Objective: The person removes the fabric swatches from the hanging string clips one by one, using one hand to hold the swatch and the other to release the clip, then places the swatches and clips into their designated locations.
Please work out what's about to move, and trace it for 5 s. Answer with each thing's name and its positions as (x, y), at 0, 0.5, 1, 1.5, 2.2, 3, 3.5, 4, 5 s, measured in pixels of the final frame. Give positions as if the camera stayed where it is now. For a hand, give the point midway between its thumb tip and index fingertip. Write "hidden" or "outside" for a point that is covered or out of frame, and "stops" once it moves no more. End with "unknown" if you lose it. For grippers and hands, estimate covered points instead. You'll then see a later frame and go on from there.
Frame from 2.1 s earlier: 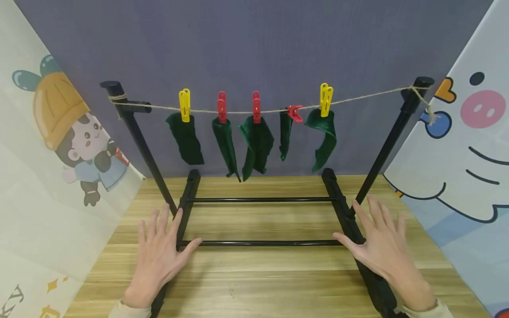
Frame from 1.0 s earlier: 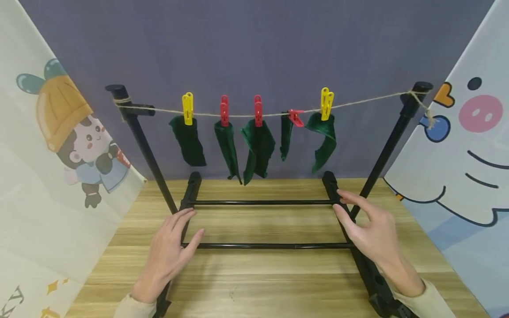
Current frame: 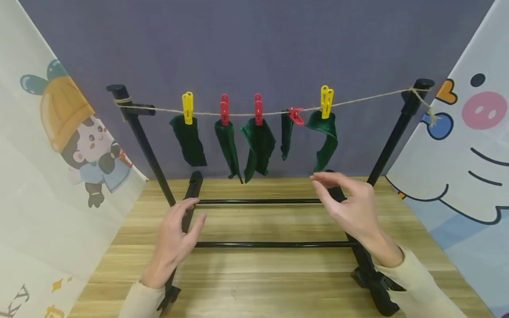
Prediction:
left hand: (202, 209) (203, 200) (195, 187) (188, 175) (186, 159) (185, 134) (190, 121) stops
right hand: (318, 183) (304, 178) (291, 167) (274, 158) (254, 141) (223, 119) (200, 101) (184, 98) (185, 110)

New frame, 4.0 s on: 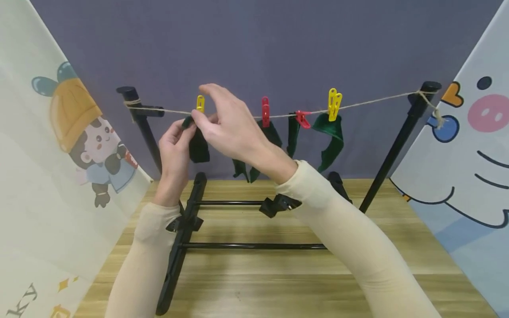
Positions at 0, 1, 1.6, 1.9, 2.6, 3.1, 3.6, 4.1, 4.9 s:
small dark green fabric swatch: (198, 143) (202, 143) (200, 141) (198, 141) (195, 142) (198, 145) (199, 153) (200, 160) (200, 171)
yellow clothespin: (200, 106) (200, 109) (202, 110) (201, 111) (202, 106) (208, 108) (216, 114) (216, 129) (237, 148)
left hand: (197, 122) (198, 121) (197, 120) (196, 120) (194, 121) (196, 125) (198, 134) (200, 144) (199, 157)
right hand: (193, 100) (194, 111) (197, 108) (198, 107) (201, 99) (209, 102) (215, 113) (220, 129) (242, 149)

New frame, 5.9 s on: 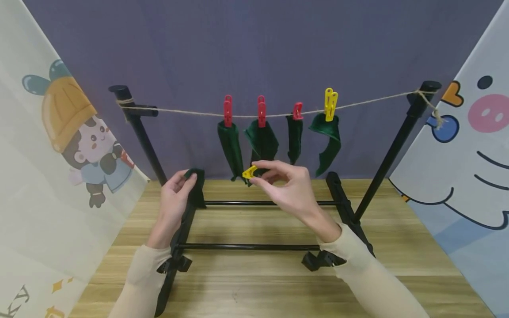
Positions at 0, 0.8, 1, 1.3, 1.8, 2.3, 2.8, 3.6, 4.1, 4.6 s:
small dark green fabric swatch: (197, 188) (205, 201) (206, 205) (206, 208) (210, 217) (208, 227) (204, 239) (191, 265) (194, 268) (193, 274)
yellow clothespin: (250, 172) (263, 195) (267, 201) (272, 207) (281, 216) (296, 227) (305, 237) (313, 250) (321, 258) (324, 261)
left hand: (196, 176) (204, 189) (206, 192) (207, 196) (212, 205) (211, 215) (206, 226) (199, 248) (199, 258) (201, 259)
right hand: (256, 175) (269, 197) (273, 203) (278, 209) (288, 217) (305, 225) (314, 235) (320, 246) (329, 257) (334, 262)

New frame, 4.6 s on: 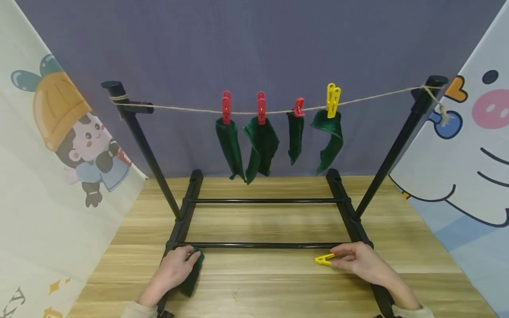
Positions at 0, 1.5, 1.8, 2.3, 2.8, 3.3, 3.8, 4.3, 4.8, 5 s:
left hand: (200, 258) (196, 236) (197, 234) (202, 225) (205, 219) (208, 210) (213, 191) (212, 174) (215, 159) (217, 153)
right hand: (334, 260) (335, 244) (331, 239) (327, 230) (322, 220) (317, 210) (310, 197) (295, 181) (277, 161) (267, 150)

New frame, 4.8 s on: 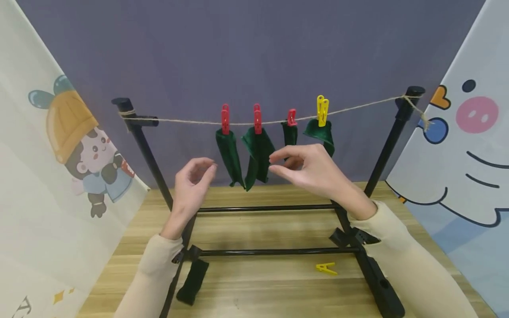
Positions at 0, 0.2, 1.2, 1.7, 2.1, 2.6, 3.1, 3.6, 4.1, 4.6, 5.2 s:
long dark green fabric swatch: (229, 157) (229, 157) (232, 157) (232, 157) (230, 158) (230, 157) (228, 154) (227, 155) (227, 156) (224, 159) (222, 166)
red clothespin: (225, 119) (225, 119) (225, 119) (225, 118) (225, 117) (226, 118) (228, 116) (234, 114) (236, 109) (239, 111) (244, 119)
left hand: (215, 166) (217, 160) (226, 141) (227, 137) (225, 135) (226, 136) (224, 136) (224, 138) (223, 139) (220, 143) (217, 151)
right hand: (273, 166) (263, 155) (228, 116) (222, 108) (219, 111) (223, 114) (228, 110) (234, 105) (239, 101) (243, 102) (250, 115)

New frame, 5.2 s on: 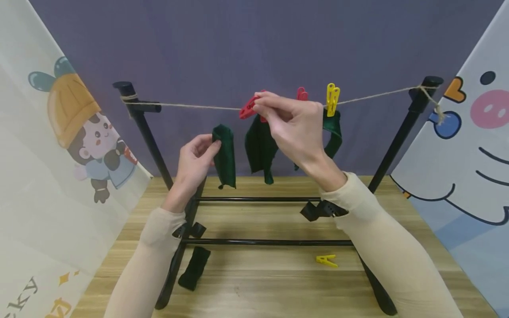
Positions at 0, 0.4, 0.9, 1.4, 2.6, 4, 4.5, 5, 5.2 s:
long dark green fabric swatch: (225, 156) (225, 162) (225, 168) (226, 174) (228, 190) (229, 218) (222, 227) (212, 239) (207, 245)
red clothespin: (250, 108) (253, 121) (255, 134) (257, 150) (265, 172) (277, 204) (288, 213) (298, 223) (301, 227)
left hand: (221, 141) (221, 146) (221, 153) (223, 159) (225, 177) (227, 202) (221, 212) (212, 222) (210, 227)
right hand: (257, 104) (261, 119) (264, 137) (265, 153) (274, 177) (288, 203) (300, 213) (310, 223) (312, 227)

